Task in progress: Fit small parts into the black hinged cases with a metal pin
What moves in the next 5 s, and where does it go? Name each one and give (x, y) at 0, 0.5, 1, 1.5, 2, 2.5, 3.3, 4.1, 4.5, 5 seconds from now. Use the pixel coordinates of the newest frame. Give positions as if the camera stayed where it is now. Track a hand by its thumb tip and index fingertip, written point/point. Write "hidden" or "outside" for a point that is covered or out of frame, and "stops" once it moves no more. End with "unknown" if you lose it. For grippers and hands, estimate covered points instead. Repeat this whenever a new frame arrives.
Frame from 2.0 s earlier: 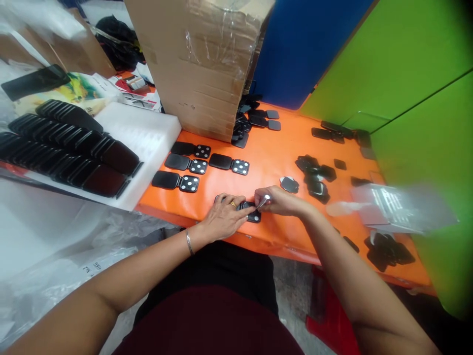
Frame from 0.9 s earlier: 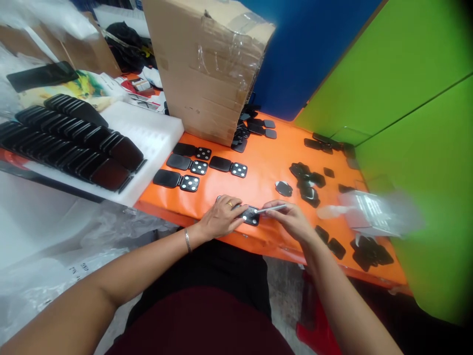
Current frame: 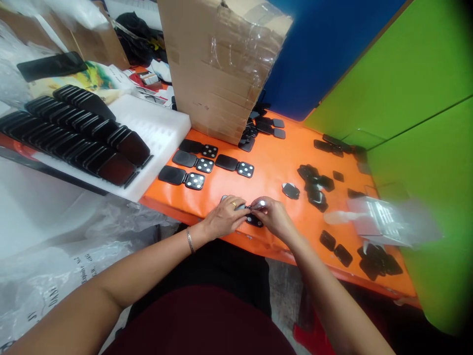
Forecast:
metal pin: (259, 205) (259, 202) (266, 211) (263, 213) (265, 212) (269, 217) (267, 220) (301, 233) (296, 221) (295, 220)
black hinged case: (245, 213) (245, 213) (245, 212) (245, 212) (243, 212) (244, 212) (243, 212) (245, 212) (236, 193) (231, 177)
left hand: (247, 217)/(251, 213) (246, 216)/(252, 212) (247, 217)/(253, 210) (246, 218)/(254, 215) (246, 219)/(253, 216) (247, 218)/(254, 215) (247, 218)/(253, 216) (247, 218)/(253, 215) (239, 196)/(248, 191) (241, 180)/(246, 177)
right hand: (255, 210)/(252, 210) (257, 210)/(252, 209) (256, 216)/(258, 214) (256, 218)/(255, 216) (261, 222)/(258, 223) (263, 224)/(259, 224) (260, 227)/(257, 226) (290, 238)/(291, 235) (284, 220)/(285, 219) (285, 220)/(284, 218)

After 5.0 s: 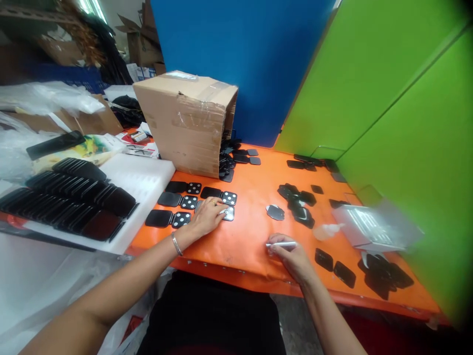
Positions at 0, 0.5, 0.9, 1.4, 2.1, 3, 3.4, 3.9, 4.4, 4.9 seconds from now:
metal pin: (282, 245) (280, 245) (279, 245) (279, 242) (261, 245) (236, 243) (235, 241) (253, 250) (246, 243) (247, 243)
black hinged case: (248, 160) (248, 160) (248, 159) (250, 192) (226, 241) stops
left hand: (225, 212)/(230, 208) (248, 168)/(247, 163) (246, 161)/(244, 160) (246, 190)/(246, 189) (229, 247)/(231, 234) (229, 246)/(231, 234) (228, 247)/(230, 236) (228, 247)/(230, 235) (228, 247)/(231, 233) (230, 251)/(242, 248)
right hand: (271, 246)/(271, 244) (270, 245)/(270, 246) (269, 245)/(269, 246) (272, 242)/(271, 243) (257, 245)/(258, 243) (233, 246)/(230, 246) (233, 247)/(231, 250) (245, 256)/(247, 254) (242, 246)/(242, 247) (245, 246)/(243, 245)

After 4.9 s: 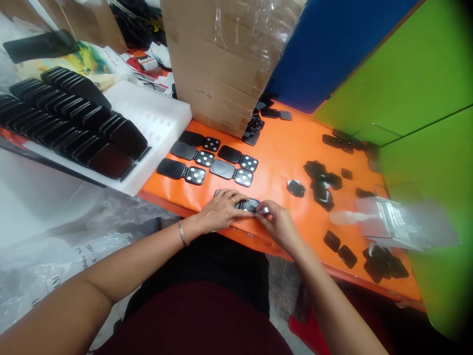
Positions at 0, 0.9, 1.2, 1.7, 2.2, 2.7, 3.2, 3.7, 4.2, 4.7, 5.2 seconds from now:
metal pin: (262, 211) (276, 227) (274, 204) (264, 202) (263, 201) (279, 209) (256, 199) (252, 201) stops
left hand: (242, 215)/(256, 215) (244, 217)/(256, 217) (245, 219)/(256, 217) (247, 216)/(254, 208) (251, 216)/(256, 206) (251, 217)/(258, 207) (247, 216)/(248, 208) stops
right hand: (259, 213)/(258, 212) (270, 238)/(269, 234) (268, 207)/(269, 205) (261, 206)/(260, 204) (262, 205)/(258, 205) (272, 217)/(270, 214) (250, 201)/(253, 201) (252, 204)/(248, 201) stops

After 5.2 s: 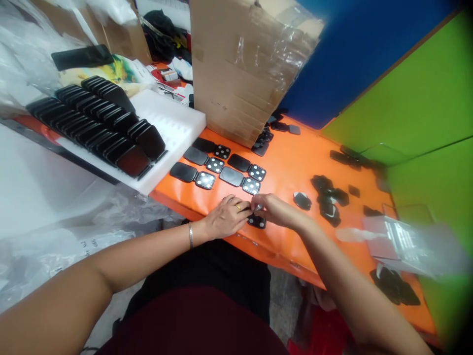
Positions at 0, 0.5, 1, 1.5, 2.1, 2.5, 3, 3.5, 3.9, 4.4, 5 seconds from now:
metal pin: (258, 208) (272, 215) (263, 213) (256, 216) (261, 228) (266, 218) (267, 220) (284, 232) (266, 218) stops
left hand: (248, 218)/(254, 213) (248, 219)/(254, 214) (248, 219)/(255, 213) (247, 219)/(255, 214) (247, 219)/(253, 215) (247, 218)/(253, 214) (254, 227)/(259, 225) stops
right hand: (256, 210)/(254, 210) (265, 217)/(268, 217) (261, 216)/(261, 216) (254, 220)/(254, 221) (256, 238)/(257, 236) (261, 224)/(263, 223) (264, 224)/(261, 224) (277, 236)/(274, 232) (260, 219)/(260, 217) (261, 219)/(257, 218) (262, 227)/(261, 225)

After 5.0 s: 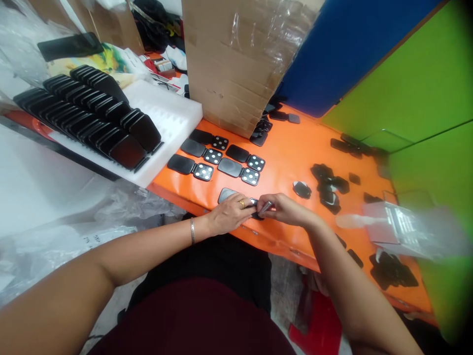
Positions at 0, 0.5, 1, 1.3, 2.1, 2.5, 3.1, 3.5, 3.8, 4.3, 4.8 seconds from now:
metal pin: (265, 207) (264, 212) (267, 215) (267, 215) (268, 214) (281, 221) (307, 226) (309, 225) stops
black hinged case: (241, 203) (241, 203) (241, 203) (241, 203) (242, 204) (244, 205) (243, 205) (242, 204) (243, 205) (243, 205) (232, 186)
left hand: (251, 215)/(257, 212) (251, 214)/(257, 213) (251, 217)/(258, 217) (252, 218)/(259, 218) (246, 216)/(259, 218) (247, 217)/(260, 219) (245, 216)/(260, 215) (246, 219)/(264, 219) (242, 218)/(262, 218) (246, 212)/(256, 201) (234, 190)/(245, 184)
right hand: (261, 216)/(261, 214) (263, 216)/(262, 217) (262, 218)/(261, 218) (263, 217)/(261, 218) (268, 220)/(263, 220) (280, 229)/(281, 234) (295, 226)/(301, 227) (298, 226)/(305, 227) (299, 226)/(306, 227) (301, 225)/(307, 224) (302, 224)/(309, 224)

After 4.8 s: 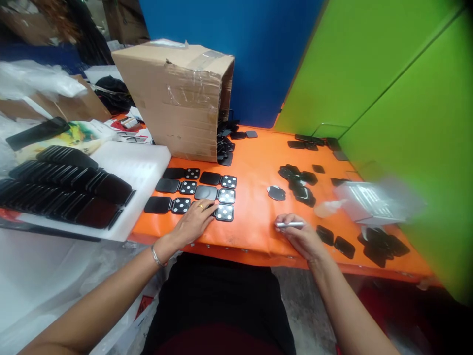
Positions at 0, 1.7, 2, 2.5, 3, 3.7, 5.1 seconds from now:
metal pin: (290, 225) (292, 225) (295, 224) (312, 219) (295, 218) (277, 233) (270, 234)
black hinged case: hidden hidden hidden (265, 227) (257, 230) stops
right hand: (282, 228)/(288, 226) (284, 225)/(287, 228) (288, 225)/(291, 226) (303, 219)/(307, 215) (291, 216)/(289, 214) (271, 233)/(272, 233) (265, 236)/(264, 234)

